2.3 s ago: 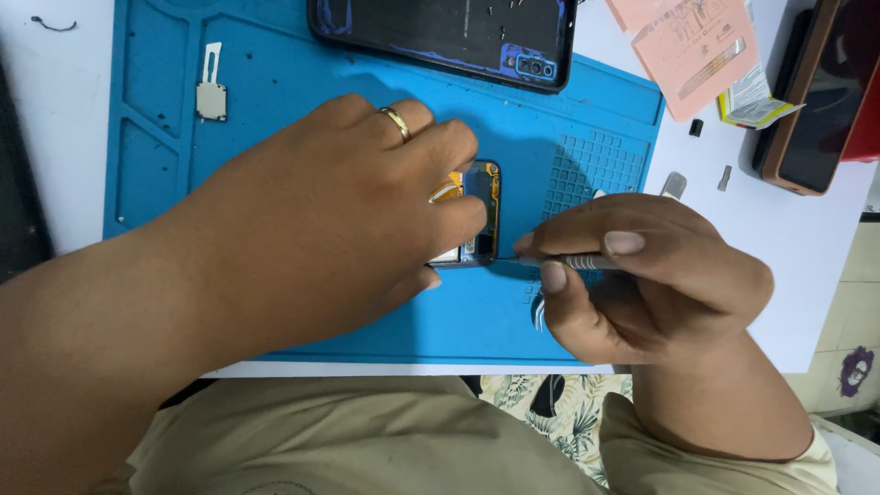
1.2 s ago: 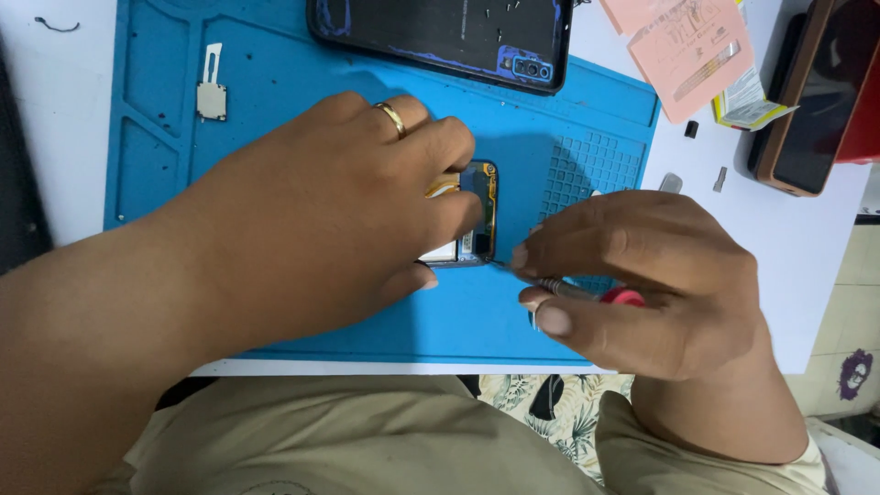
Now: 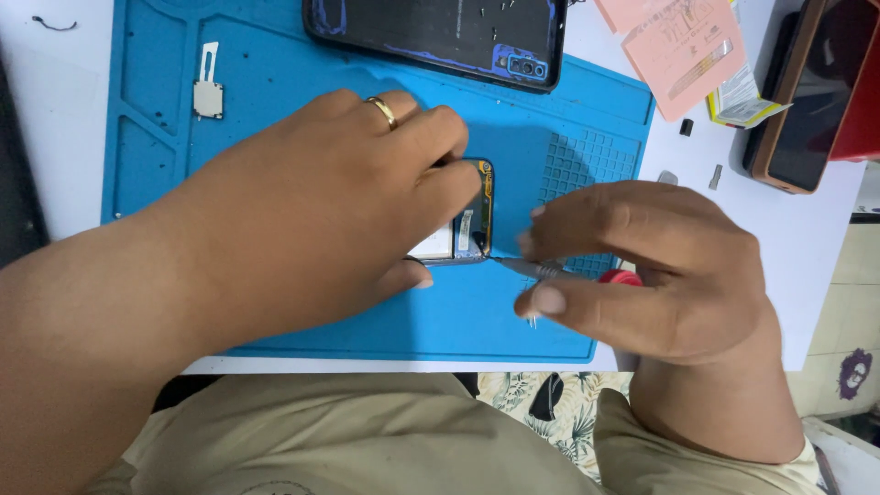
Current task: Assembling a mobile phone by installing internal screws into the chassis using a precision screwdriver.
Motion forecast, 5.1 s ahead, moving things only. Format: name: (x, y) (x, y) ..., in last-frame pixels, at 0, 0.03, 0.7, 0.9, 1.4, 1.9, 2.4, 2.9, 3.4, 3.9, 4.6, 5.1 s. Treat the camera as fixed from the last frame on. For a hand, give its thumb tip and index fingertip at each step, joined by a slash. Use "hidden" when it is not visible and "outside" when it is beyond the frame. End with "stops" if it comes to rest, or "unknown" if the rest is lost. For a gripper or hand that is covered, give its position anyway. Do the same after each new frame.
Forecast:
silver precision screwdriver with red cap: (558, 272) (559, 275) (566, 262) (560, 265) (560, 266) (559, 276) (554, 270) (557, 270) (736, 163) (695, 143) (644, 129) (532, 237)
open phone chassis with battery and orange flex cables: (457, 227) (457, 227) (457, 227) (457, 227) (457, 227) (457, 227) (457, 227) (457, 227) (457, 227) (474, 201) (442, 247) (406, 223)
left hand: (410, 279)/(440, 200) (409, 280)/(440, 201) (413, 272)/(409, 277) (405, 258)/(399, 277) (413, 262)/(388, 276) (411, 265)/(410, 272) (412, 268)/(419, 263) (408, 274)/(427, 253) (416, 237)/(472, 259) (388, 214)/(404, 211) (375, 279)/(452, 193) (306, 218)/(381, 95)
right hand: (537, 303)/(543, 292) (550, 299)/(544, 291) (586, 277)/(558, 274) (572, 291)/(550, 288) (568, 274)/(549, 280) (551, 300)/(544, 293) (557, 293)/(537, 292) (543, 301)/(542, 291) (726, 145)/(686, 162) (667, 147)/(847, 56) (628, 130)/(679, 32) (490, 263)/(483, 238)

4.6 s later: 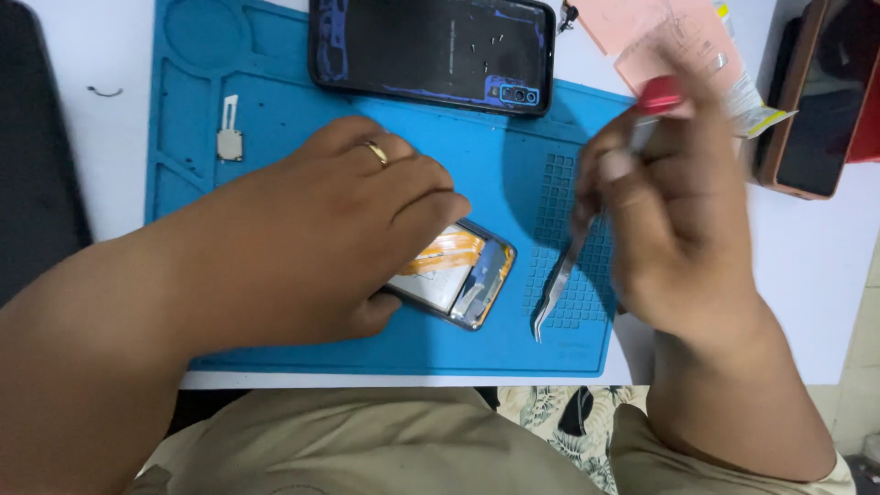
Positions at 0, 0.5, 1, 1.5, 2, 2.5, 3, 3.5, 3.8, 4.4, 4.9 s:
silver precision screwdriver with red cap: (626, 151) (527, 255) (542, 228) outside outside outside (620, 17) (475, 111) (470, 117) (473, 125) (466, 130)
open phone chassis with battery and orange flex cables: (443, 267) (410, 245) (427, 259) stops
left hand: (383, 298)/(451, 217) (319, 244)/(382, 132) (343, 231)/(395, 201) (364, 241)/(367, 205) (394, 203)/(385, 188) (397, 198)/(386, 187) (386, 196)/(373, 188) (388, 184)/(372, 179) (388, 187)/(375, 182) (387, 182)/(373, 177) (356, 168)/(355, 196)
right hand: (611, 153)/(649, 63) (487, 281)/(482, 257) (532, 233)/(525, 257) outside outside (566, 2)/outside (544, 55)/outside (447, 137)/(506, 16) (441, 143)/(502, 27) (443, 152)/(509, 35) (442, 150)/(507, 44)

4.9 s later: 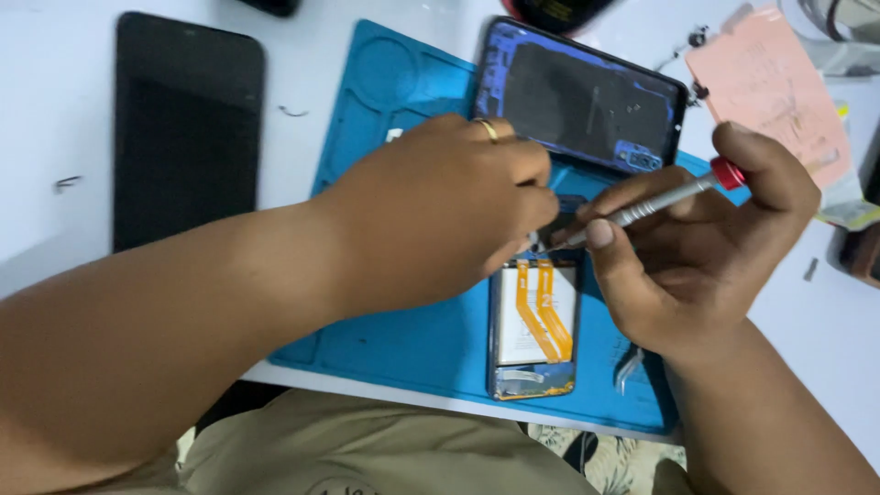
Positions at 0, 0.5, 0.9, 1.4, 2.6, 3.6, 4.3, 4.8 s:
silver precision screwdriver with red cap: (643, 209) (610, 269) (606, 264) (614, 273) (608, 273) (777, 110) (755, 160) (613, 221)
left hand: (497, 213)/(494, 239) (513, 233)/(524, 226) (516, 242)/(528, 218) (518, 242)/(526, 218) (508, 244)/(518, 223) (518, 254)/(519, 228) (503, 217)/(483, 212) (493, 212)/(480, 211)
right hand: (601, 217)/(720, 151) (567, 279)/(685, 263) (604, 285)/(676, 242) (578, 289)/(666, 261) (576, 281)/(642, 254) (743, 101)/outside (766, 145)/outside (599, 229)/(703, 156)

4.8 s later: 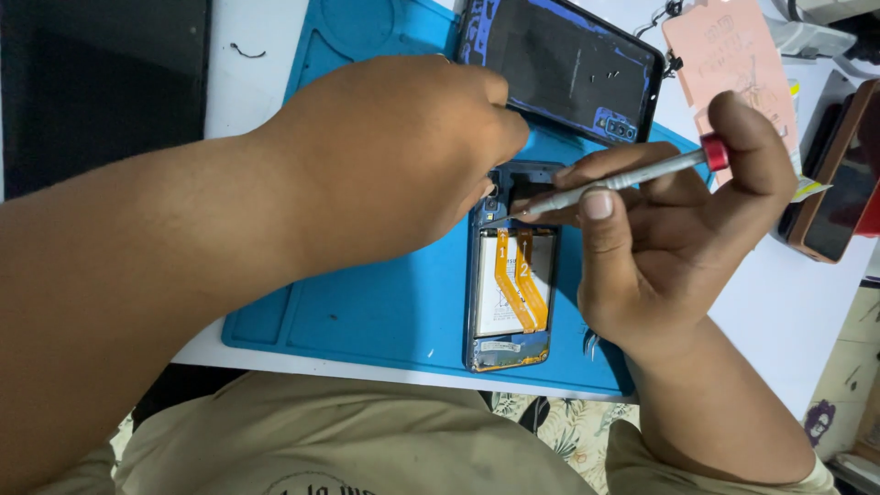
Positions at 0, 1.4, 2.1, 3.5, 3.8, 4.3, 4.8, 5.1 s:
silver precision screwdriver with red cap: (612, 183) (596, 207) (588, 220) (572, 229) (562, 245) (565, 233) stops
left hand: (476, 177)/(463, 176) (472, 180)/(456, 175) (472, 200)/(464, 170) (468, 203)/(497, 146) (467, 197)/(486, 160) (469, 201)/(493, 154) (470, 204)/(486, 156) (472, 209)/(489, 158)
right hand: (594, 192)/(711, 112) (582, 216)/(686, 167) (575, 226)/(676, 198) (521, 253)/(653, 218) (528, 266)/(624, 251) (564, 267)/(644, 227) (559, 249)/(641, 220) (558, 255)/(634, 228)

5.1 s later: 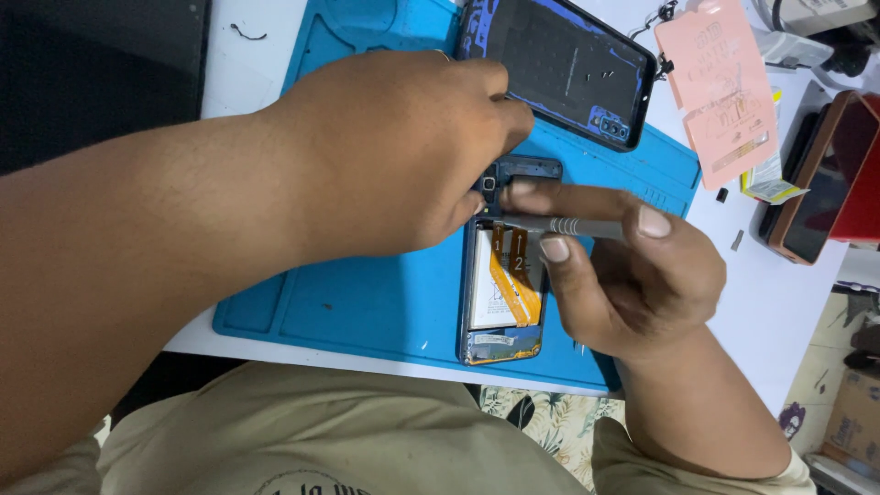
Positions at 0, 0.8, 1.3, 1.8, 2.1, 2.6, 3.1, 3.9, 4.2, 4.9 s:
silver precision screwdriver with red cap: (567, 226) (566, 229) (560, 233) (569, 225) (564, 228) (564, 228) (563, 231) (577, 236) (578, 232) (587, 235)
right hand: (560, 247)/(642, 215) (542, 253)/(629, 225) (552, 253)/(620, 229) (544, 242)/(631, 206) (537, 249)/(614, 226) (559, 245)/(621, 215) (538, 249)/(607, 230) (545, 262)/(615, 234) (556, 248)/(613, 228) (553, 255)/(620, 237)

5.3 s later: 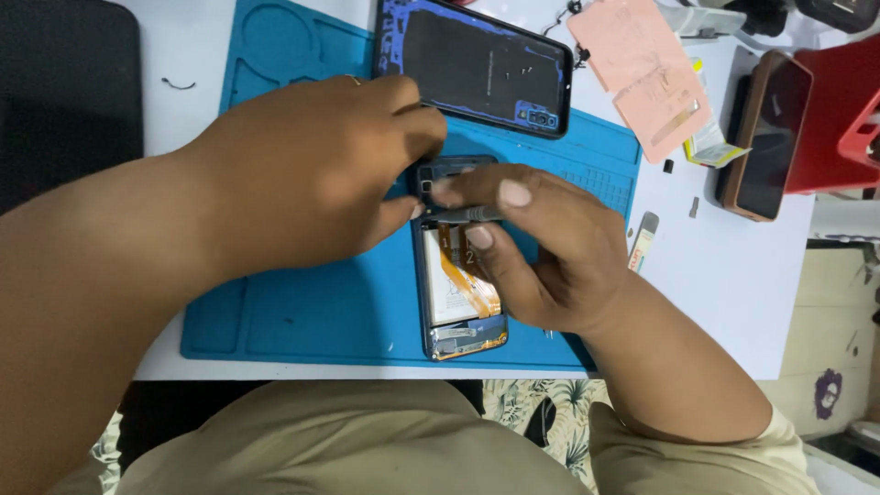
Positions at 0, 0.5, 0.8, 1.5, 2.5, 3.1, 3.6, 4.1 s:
silver precision screwdriver with red cap: (478, 213) (478, 213) (679, 55) (645, 34) (584, 139) (645, 104) (597, 102) (589, 99)
left hand: (402, 213)/(411, 164) (404, 209)/(414, 161) (413, 224)/(404, 171) (412, 215)/(407, 169) (409, 199)/(416, 161) (400, 203)/(409, 235) (388, 245)/(418, 236) (376, 245)/(427, 233)
right hand: (492, 234)/(503, 188) (463, 236)/(501, 205) (613, 95)/(744, 21) (639, 31)/outside (577, 141)/(667, 78) (627, 112)/(726, 44) (574, 115)/(656, 55) (573, 108)/(647, 54)

